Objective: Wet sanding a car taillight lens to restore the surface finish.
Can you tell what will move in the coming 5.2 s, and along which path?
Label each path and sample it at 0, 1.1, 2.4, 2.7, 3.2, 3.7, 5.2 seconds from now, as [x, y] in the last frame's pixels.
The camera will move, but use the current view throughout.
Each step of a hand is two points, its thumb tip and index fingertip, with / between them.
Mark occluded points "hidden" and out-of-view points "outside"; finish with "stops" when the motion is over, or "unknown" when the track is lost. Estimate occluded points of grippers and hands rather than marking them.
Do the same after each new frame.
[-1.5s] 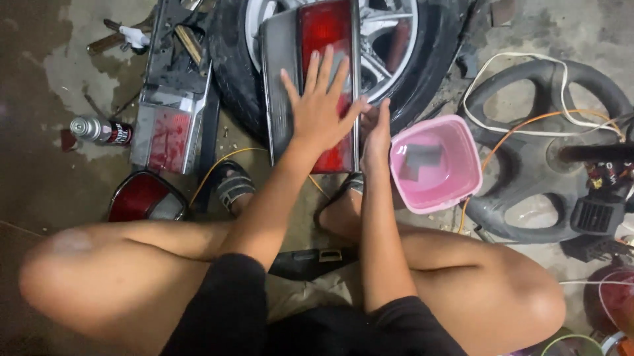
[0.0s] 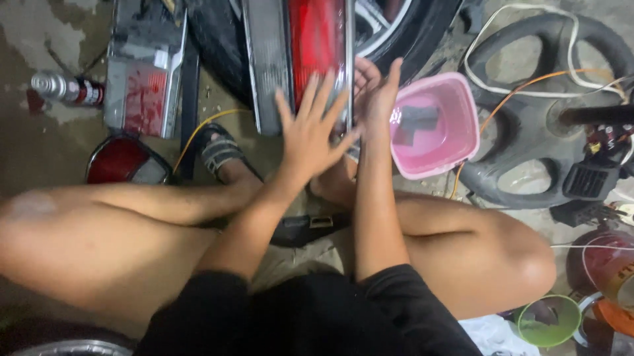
small grey piece of sandpaper: [322, 97] [321, 105] [321, 114] [319, 83] [323, 96] [319, 94] [327, 81]
left hand: [359, 129]/[346, 86] [363, 140]/[348, 94] [353, 153]/[342, 107] [357, 119]/[342, 73] [360, 131]/[346, 84] [358, 129]/[341, 83] [368, 122]/[353, 71]
right hand: [404, 63]/[353, 60] [415, 71]/[360, 58] [435, 92]/[419, 99] [419, 107]/[411, 108] [367, 24]/[349, 25] [410, 41]/[385, 50] [364, 49]/[363, 45]

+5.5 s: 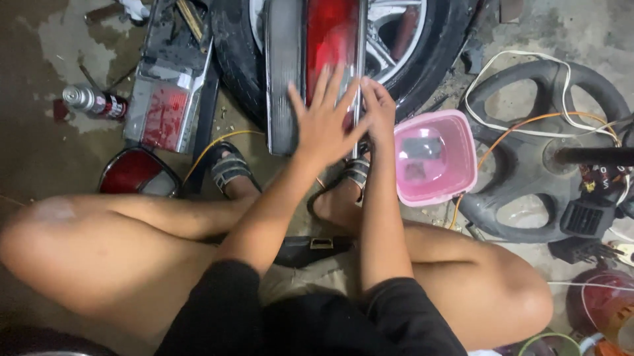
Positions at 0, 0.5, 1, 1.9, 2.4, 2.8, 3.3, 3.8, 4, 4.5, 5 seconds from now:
small grey piece of sandpaper: [335, 85] [331, 101] [330, 131] [330, 148] [332, 120] [331, 129] [331, 126] [331, 130] [331, 56] [334, 44] [336, 56]
left hand: [371, 119]/[359, 78] [366, 134]/[353, 93] [362, 169]/[349, 123] [359, 185]/[349, 144] [367, 152]/[354, 111] [360, 163]/[351, 123] [362, 160]/[351, 119] [360, 164]/[349, 122] [361, 88]/[348, 47] [364, 80]/[349, 36] [363, 93]/[350, 48]

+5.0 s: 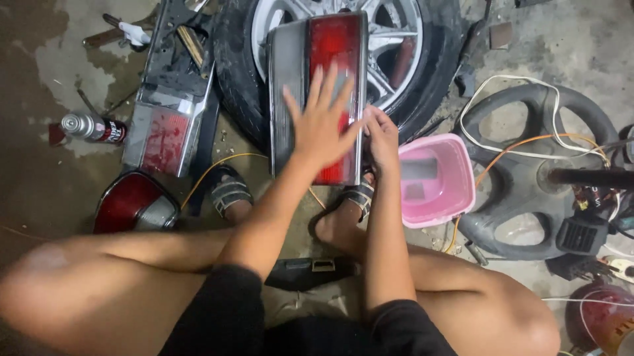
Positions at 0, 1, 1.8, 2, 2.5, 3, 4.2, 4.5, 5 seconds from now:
small grey piece of sandpaper: [335, 84] [325, 106] [329, 113] [321, 150] [321, 149] [329, 157] [333, 171] [336, 173] [340, 128]
left hand: [362, 121]/[348, 77] [361, 142]/[343, 98] [368, 155]/[345, 106] [356, 192]/[337, 144] [354, 192]/[338, 145] [361, 196]/[346, 151] [361, 210]/[353, 169] [364, 208]/[356, 170] [372, 163]/[358, 122]
right hand: [369, 113]/[363, 107] [373, 107]/[369, 105] [374, 107]/[369, 102] [373, 106]/[369, 101] [373, 103]/[369, 101] [372, 101]/[364, 116] [364, 101]/[363, 116] [364, 105]/[360, 113] [370, 100]/[359, 110]

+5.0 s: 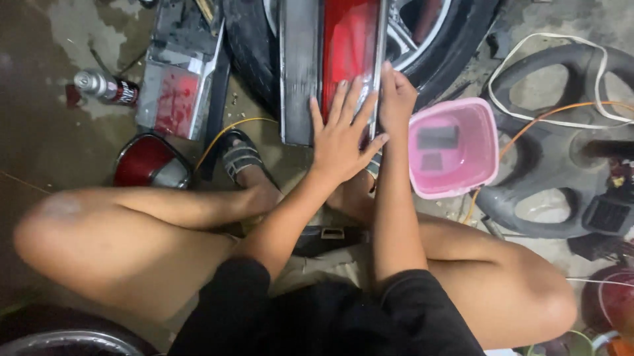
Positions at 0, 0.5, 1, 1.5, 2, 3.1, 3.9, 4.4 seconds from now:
small grey piece of sandpaper: [354, 98] [342, 131] [338, 143] [347, 128] [359, 98] [345, 119] [338, 115] [333, 114]
left hand: [386, 137]/[373, 91] [372, 174]/[359, 123] [367, 185]/[353, 137] [375, 169]/[365, 124] [390, 136]/[378, 95] [378, 158]/[364, 113] [372, 158]/[353, 109] [371, 156]/[350, 108]

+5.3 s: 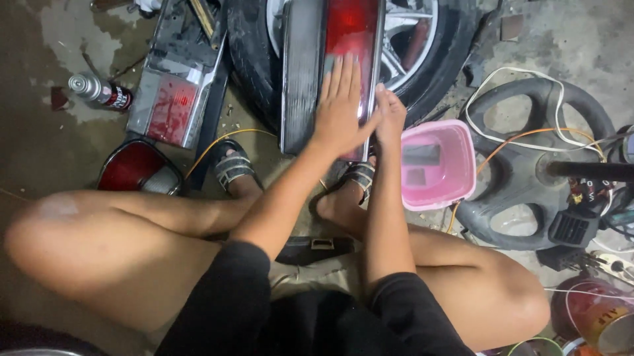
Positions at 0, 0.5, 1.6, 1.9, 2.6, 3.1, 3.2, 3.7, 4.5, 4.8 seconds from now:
small grey piece of sandpaper: [342, 71] [347, 83] [337, 131] [341, 77] [338, 139] [339, 136] [342, 106] [341, 111] [351, 55] [340, 129]
left hand: [383, 113]/[357, 64] [390, 129]/[364, 79] [380, 179]/[354, 125] [384, 131]/[361, 73] [378, 191]/[353, 136] [384, 135]/[358, 86] [385, 153]/[359, 101] [383, 158]/[357, 104] [390, 96]/[364, 50] [381, 173]/[355, 124]

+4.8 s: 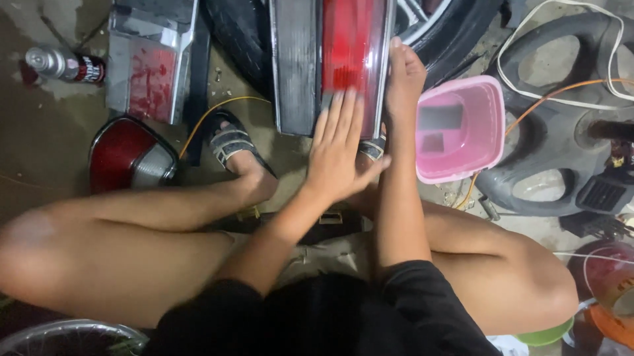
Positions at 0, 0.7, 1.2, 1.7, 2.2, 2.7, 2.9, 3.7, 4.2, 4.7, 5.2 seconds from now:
small grey piece of sandpaper: [339, 106] [356, 35] [357, 86] [347, 131] [358, 109] [361, 115] [354, 131] [345, 124] [350, 120] [368, 6] [349, 98]
left hand: [388, 158]/[358, 100] [394, 98]/[380, 35] [398, 143]/[380, 86] [382, 179]/[365, 129] [380, 155]/[378, 107] [380, 159]/[381, 112] [374, 173]/[372, 127] [381, 172]/[361, 121] [397, 174]/[368, 116] [413, 58]/outside [391, 149]/[367, 90]
right hand: [398, 44]/[382, 50] [391, 50]/[381, 54] [397, 42]/[381, 52] [400, 41]/[385, 50] [405, 42]/[389, 48] [397, 39]/[384, 57] [399, 36]/[384, 50] [409, 39]/[395, 60] [417, 41]/[405, 62] [416, 32]/[399, 37] [412, 37]/[398, 55]

